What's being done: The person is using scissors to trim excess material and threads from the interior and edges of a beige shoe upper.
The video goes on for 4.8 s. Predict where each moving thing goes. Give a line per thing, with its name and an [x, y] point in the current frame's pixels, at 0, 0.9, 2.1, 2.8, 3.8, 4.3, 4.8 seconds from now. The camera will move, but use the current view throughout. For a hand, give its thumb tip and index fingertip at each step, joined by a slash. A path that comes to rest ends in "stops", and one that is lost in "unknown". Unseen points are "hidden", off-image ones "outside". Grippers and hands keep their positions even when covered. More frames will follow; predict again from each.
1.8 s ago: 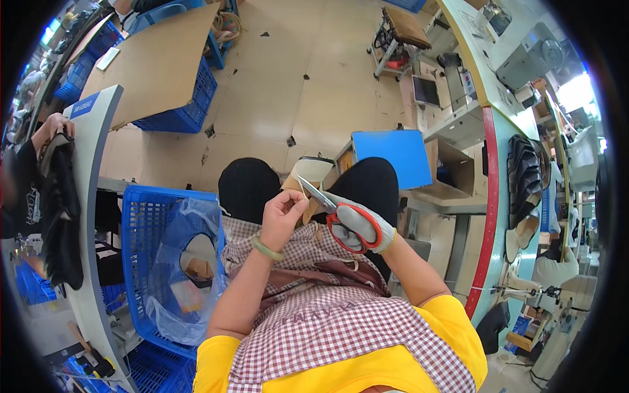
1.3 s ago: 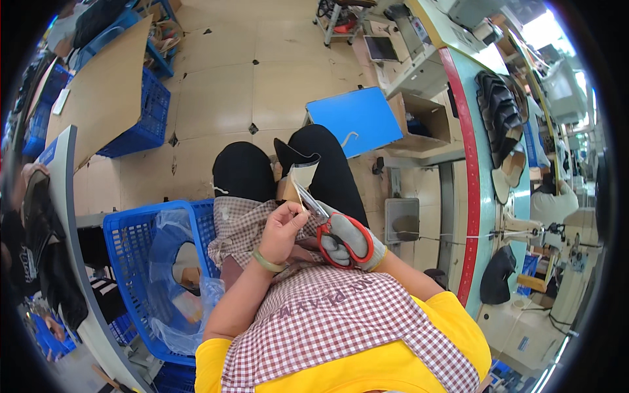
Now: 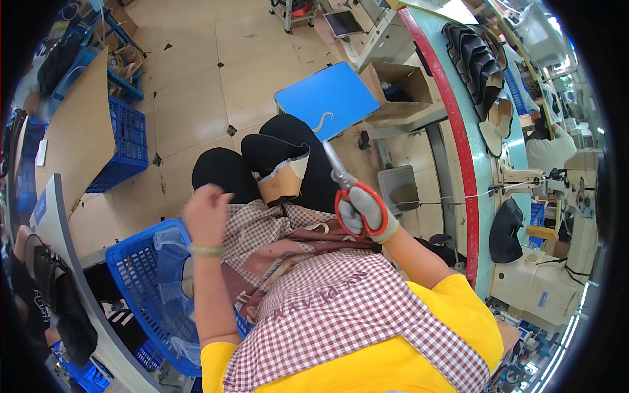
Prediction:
red-handled scissors: [347, 184] [334, 127] [511, 168] hidden [343, 106] [326, 128] [245, 142]
beige and black shoe upper: [278, 169] [292, 194] hidden hidden hidden hidden [500, 140]
beige and black shoe upper: [188, 278] [188, 278] [188, 278] [206, 273] [200, 274] [190, 280] [158, 222]
left hand: [228, 198]/[219, 196] [261, 193]/[259, 160] [176, 242]/[172, 238] [215, 283]/[212, 300] [200, 299]/[194, 301] [189, 306]/[183, 306] [143, 273]/[126, 263]
right hand: [353, 192]/[335, 179] [330, 161]/[302, 131] [450, 156]/[456, 133] [379, 39]/[378, 4] [333, 101]/[317, 71] [324, 136]/[309, 104] [241, 164]/[230, 128]

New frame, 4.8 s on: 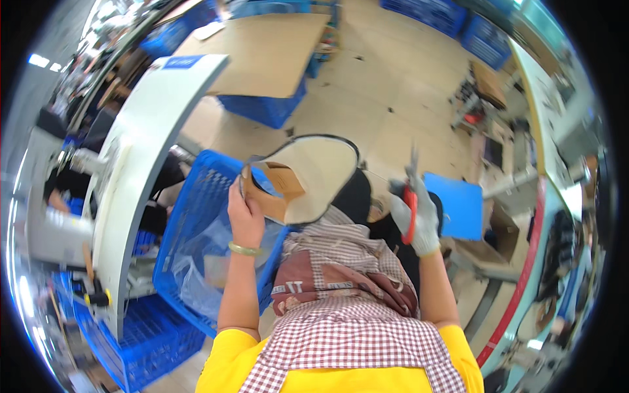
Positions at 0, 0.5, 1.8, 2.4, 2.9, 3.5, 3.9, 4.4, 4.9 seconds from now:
red-handled scissors: [411, 192] [428, 203] [424, 261] [407, 268] [404, 266] [399, 265] [399, 268] stops
beige and black shoe upper: [303, 179] [381, 204] [406, 206] [406, 207] [406, 208] [409, 211] [407, 214] [408, 219] [407, 220]
left hand: [244, 196]/[238, 176] [337, 186]/[354, 187] [383, 224]/[381, 212] [379, 227]/[379, 225] [379, 232]/[380, 229] [380, 235]/[379, 232] [382, 239]/[382, 242] [393, 252]/[395, 254] [394, 265]/[394, 266]
right hand: [396, 202]/[408, 174] [407, 205]/[420, 182] [428, 268]/[420, 247] [415, 271]/[398, 256] [413, 266]/[398, 252] [408, 267]/[396, 253] [412, 267]/[395, 258] [414, 274]/[398, 265] [415, 265]/[403, 258]

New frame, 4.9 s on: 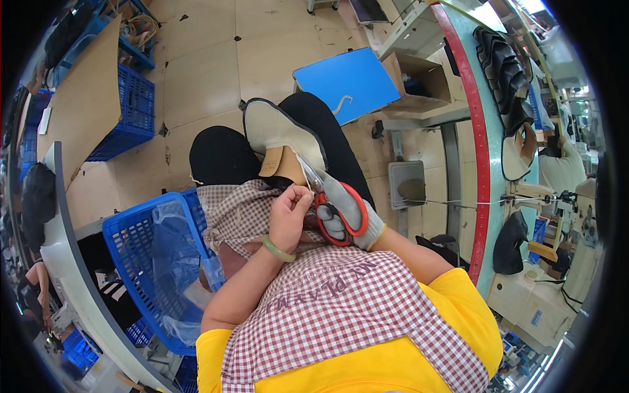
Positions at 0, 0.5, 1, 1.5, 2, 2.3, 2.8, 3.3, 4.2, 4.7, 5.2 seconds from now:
red-handled scissors: [321, 193] [329, 192] [327, 199] [330, 197] [330, 199] [332, 199] [344, 196] [347, 195] [340, 193] [343, 188] [333, 188]
beige and black shoe upper: [285, 144] [289, 153] [283, 166] [290, 159] [289, 163] [292, 167] stops
left hand: [311, 194]/[312, 196] [307, 221]/[305, 222] [271, 199]/[270, 197] [292, 178]/[288, 178] [289, 177]/[294, 183] [296, 172]/[299, 182] [295, 177]/[298, 182] [295, 180]/[300, 181] [299, 179]/[301, 183] [301, 175]/[304, 182] [305, 180]/[308, 182]
right hand: [330, 183]/[316, 180] [334, 187]/[324, 178] [333, 201]/[322, 188] [333, 199]/[326, 187] [334, 205]/[324, 187] [334, 205]/[327, 189] [349, 192]/[335, 187] [352, 185]/[337, 187] [344, 190]/[333, 186] [352, 176]/[332, 185] [334, 187]/[328, 184]

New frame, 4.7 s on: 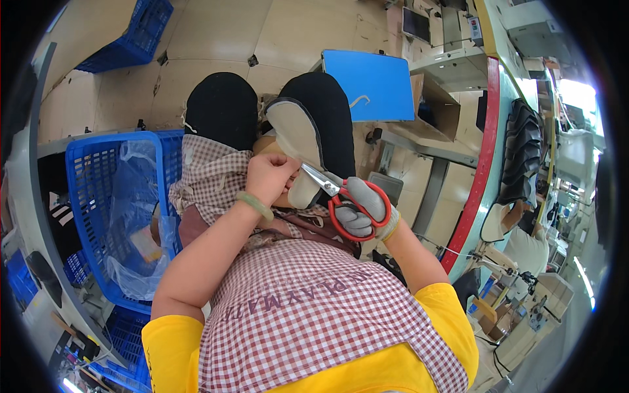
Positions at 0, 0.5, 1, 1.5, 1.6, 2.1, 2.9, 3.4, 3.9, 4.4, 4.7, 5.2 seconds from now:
red-handled scissors: [337, 191] [328, 188] [311, 168] [330, 163] [335, 165] [348, 148] [334, 167] [330, 165] [328, 159] [337, 153] [338, 149] [333, 144]
beige and black shoe upper: [293, 150] [291, 151] [295, 149] [308, 152] [310, 152] [310, 141] [311, 141] [310, 140] [314, 140] [312, 147] [310, 149] [307, 149]
left hand: [297, 160]/[296, 168] [300, 167]/[301, 170] [305, 189]/[305, 188] [281, 151]/[279, 141] [287, 153]/[287, 140] [292, 137]/[295, 123] [303, 120]/[302, 122] [306, 119]/[306, 122] [305, 122]/[306, 125] [304, 131]/[304, 135] [302, 136]/[303, 138] [300, 146]/[299, 148]
right hand: [351, 183]/[325, 182] [332, 189]/[322, 180] [311, 167]/[307, 177] [342, 155]/[328, 175] [348, 161]/[332, 177] [362, 147]/[342, 163] [339, 172]/[326, 159] [342, 159]/[327, 169] [333, 157]/[327, 165] [339, 155]/[330, 147] [344, 149]/[332, 146] [339, 132]/[330, 149]

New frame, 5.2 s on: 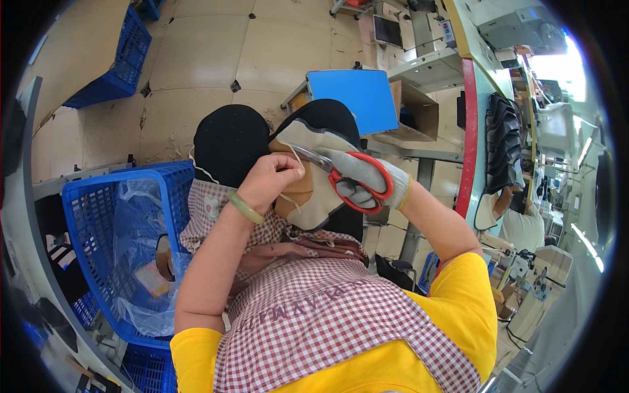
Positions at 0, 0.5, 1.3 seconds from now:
red-handled scissors: [334, 167] [317, 165] [315, 160]
beige and black shoe upper: [310, 174] [310, 174] [303, 162]
left hand: [303, 172]/[302, 174] [292, 176]/[290, 176] [258, 136]/[261, 140]
right hand: [339, 156]/[331, 172] [313, 169]/[306, 167] [313, 170]/[300, 151]

